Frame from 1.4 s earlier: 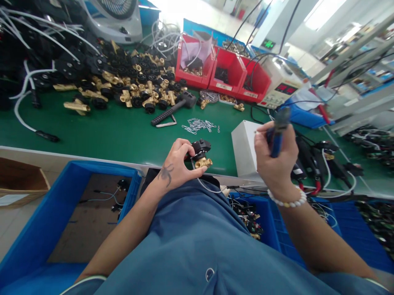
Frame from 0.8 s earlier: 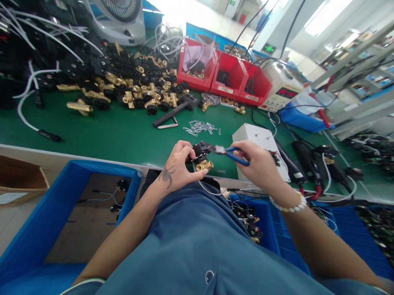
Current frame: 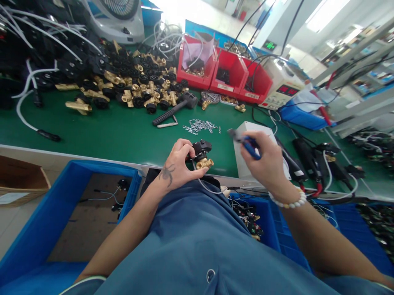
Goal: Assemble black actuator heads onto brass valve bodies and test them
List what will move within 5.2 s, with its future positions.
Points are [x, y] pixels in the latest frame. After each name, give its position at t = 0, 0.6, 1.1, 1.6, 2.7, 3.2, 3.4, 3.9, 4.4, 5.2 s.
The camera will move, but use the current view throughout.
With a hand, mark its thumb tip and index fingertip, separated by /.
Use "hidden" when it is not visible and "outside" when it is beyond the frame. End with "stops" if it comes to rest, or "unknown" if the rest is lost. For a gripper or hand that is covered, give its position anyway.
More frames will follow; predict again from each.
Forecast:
blue-handled cutting pliers: [245, 143] [215, 163] [242, 146] [225, 153] hidden hidden hidden [234, 164] stops
assembled black actuator with brass valve: [203, 156] [204, 157] [203, 157] [202, 157] [213, 158] [223, 159] [217, 162] [216, 167] [219, 172] [224, 174]
left hand: [204, 168]/[193, 159] [205, 170]/[194, 160] [205, 169]/[193, 160] [205, 169]/[193, 160] [222, 179]/[209, 162] [214, 166]/[216, 158] [214, 154]/[208, 143] [211, 148]/[211, 150] [214, 155]/[213, 151] [230, 179]/[217, 153]
right hand: [238, 148]/[232, 143] [230, 158]/[221, 154] [238, 150]/[231, 145] [235, 154]/[228, 149] [220, 158]/[215, 137] [228, 163]/[227, 139] [230, 164]/[224, 140] [252, 130]/[252, 128] [255, 125]/[255, 128] [258, 125]/[255, 128]

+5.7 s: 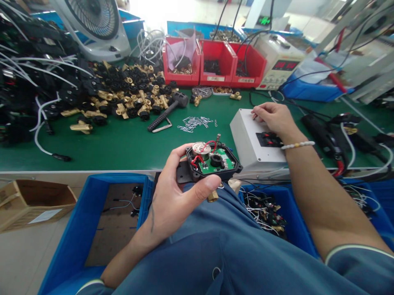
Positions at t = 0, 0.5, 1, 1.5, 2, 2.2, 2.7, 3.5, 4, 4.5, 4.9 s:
assembled black actuator with brass valve: [209, 166] [209, 166] [205, 161] [204, 160] [198, 159] [198, 160] [198, 162] [200, 161] [192, 156] [195, 157] [197, 159]
left hand: [218, 173]/[201, 148] [224, 180]/[201, 145] [187, 144]/[201, 145] [185, 145]/[196, 141] [176, 145]/[200, 150] [175, 146]/[200, 150] [176, 146]/[197, 150] [176, 148]/[200, 152] [171, 147]/[200, 148] [173, 146]/[202, 149] [173, 148]/[198, 150]
right hand: [254, 110]/[251, 115] [254, 110]/[252, 115] [255, 107]/[253, 114] [255, 104]/[254, 118] [255, 99]/[255, 117] [255, 100]/[253, 114] [255, 103]/[253, 115] [256, 107]/[253, 115] stops

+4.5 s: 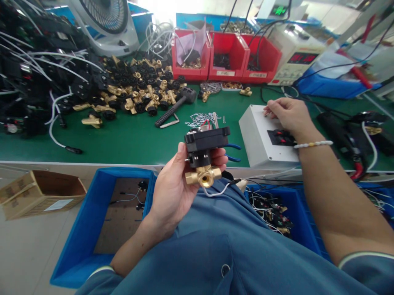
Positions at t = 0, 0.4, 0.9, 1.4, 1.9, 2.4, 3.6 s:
assembled black actuator with brass valve: [205, 153] [206, 155] [179, 167] [188, 163] [206, 161] [195, 153] [192, 154]
left hand: [182, 142]/[213, 145] [182, 143]/[208, 146] [178, 139]/[210, 135] [188, 149]/[207, 143] [183, 142]/[209, 145] [193, 146]/[186, 136] [172, 138]/[183, 140]
right hand: [268, 104]/[265, 112] [268, 105]/[264, 111] [261, 111]/[260, 111] [266, 106]/[261, 110] [267, 106]/[262, 111] [278, 106]/[275, 114] [225, 184]/[221, 181]

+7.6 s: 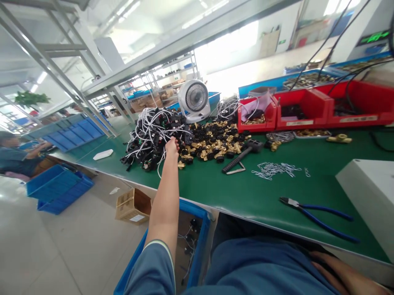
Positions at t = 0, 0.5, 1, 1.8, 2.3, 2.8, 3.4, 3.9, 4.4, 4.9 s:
black actuator head with white cable: [174, 147] [186, 169] [257, 208] [220, 188] stops
white tester cable with black connector: hidden hidden hidden [382, 270] outside outside outside outside outside hidden
left hand: [177, 133]/[176, 135] [179, 155]/[183, 164] [277, 226]/[271, 232] [318, 234]/[328, 227] [362, 266]/[367, 260] [390, 291]/[384, 281] [380, 290]/[381, 282] [377, 294]/[374, 282] [365, 286]/[359, 278] unknown

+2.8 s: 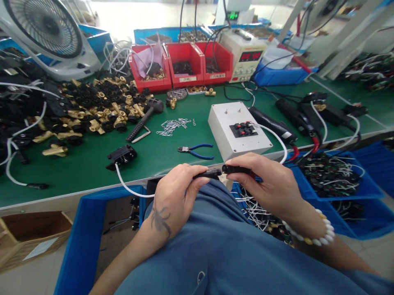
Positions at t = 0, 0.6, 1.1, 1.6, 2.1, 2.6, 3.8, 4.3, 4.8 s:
brass valve body with round black collar: hidden hidden hidden hidden hidden hidden [166, 182] [169, 188] [170, 189]
white tester cable with black connector: [235, 170] [228, 173] [230, 174] [218, 174] hidden hidden hidden hidden hidden
right hand: [229, 171]/[225, 167] [227, 177]/[220, 169] [227, 174]/[220, 154] [217, 177]/[205, 164] [229, 108]/[226, 104] [226, 111]/[227, 113] [181, 198]/[169, 191] [174, 206]/[164, 173] [174, 203]/[167, 175]

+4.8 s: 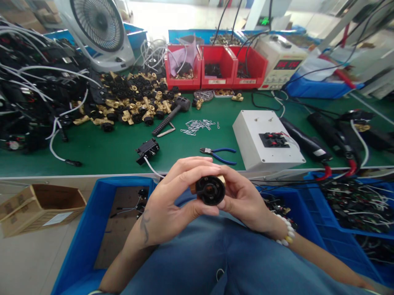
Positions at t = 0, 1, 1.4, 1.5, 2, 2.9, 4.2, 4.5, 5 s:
blue-handled cutting pliers: [218, 154] [214, 154] [214, 155] [214, 158] [221, 162] [236, 184] [226, 154] [224, 151] [224, 151]
brass valve body with round black collar: [211, 189] [174, 160] [185, 165] [191, 167] [186, 185] [188, 164] [189, 167] [200, 175] [198, 178]
left hand: [220, 211]/[222, 171] [172, 155]/[184, 153] [189, 163]/[194, 158] [196, 165]/[199, 161] [173, 178]/[200, 190] [211, 174]/[195, 147] [212, 172]/[200, 152] [225, 188]/[215, 167] [157, 153]/[145, 143]
right hand: [215, 204]/[205, 175] [212, 161]/[214, 156] [216, 157]/[220, 162] [215, 154]/[219, 164] [231, 158]/[224, 177] [224, 172]/[210, 196] [210, 161]/[213, 167] [201, 166]/[197, 159] [212, 182]/[196, 178]

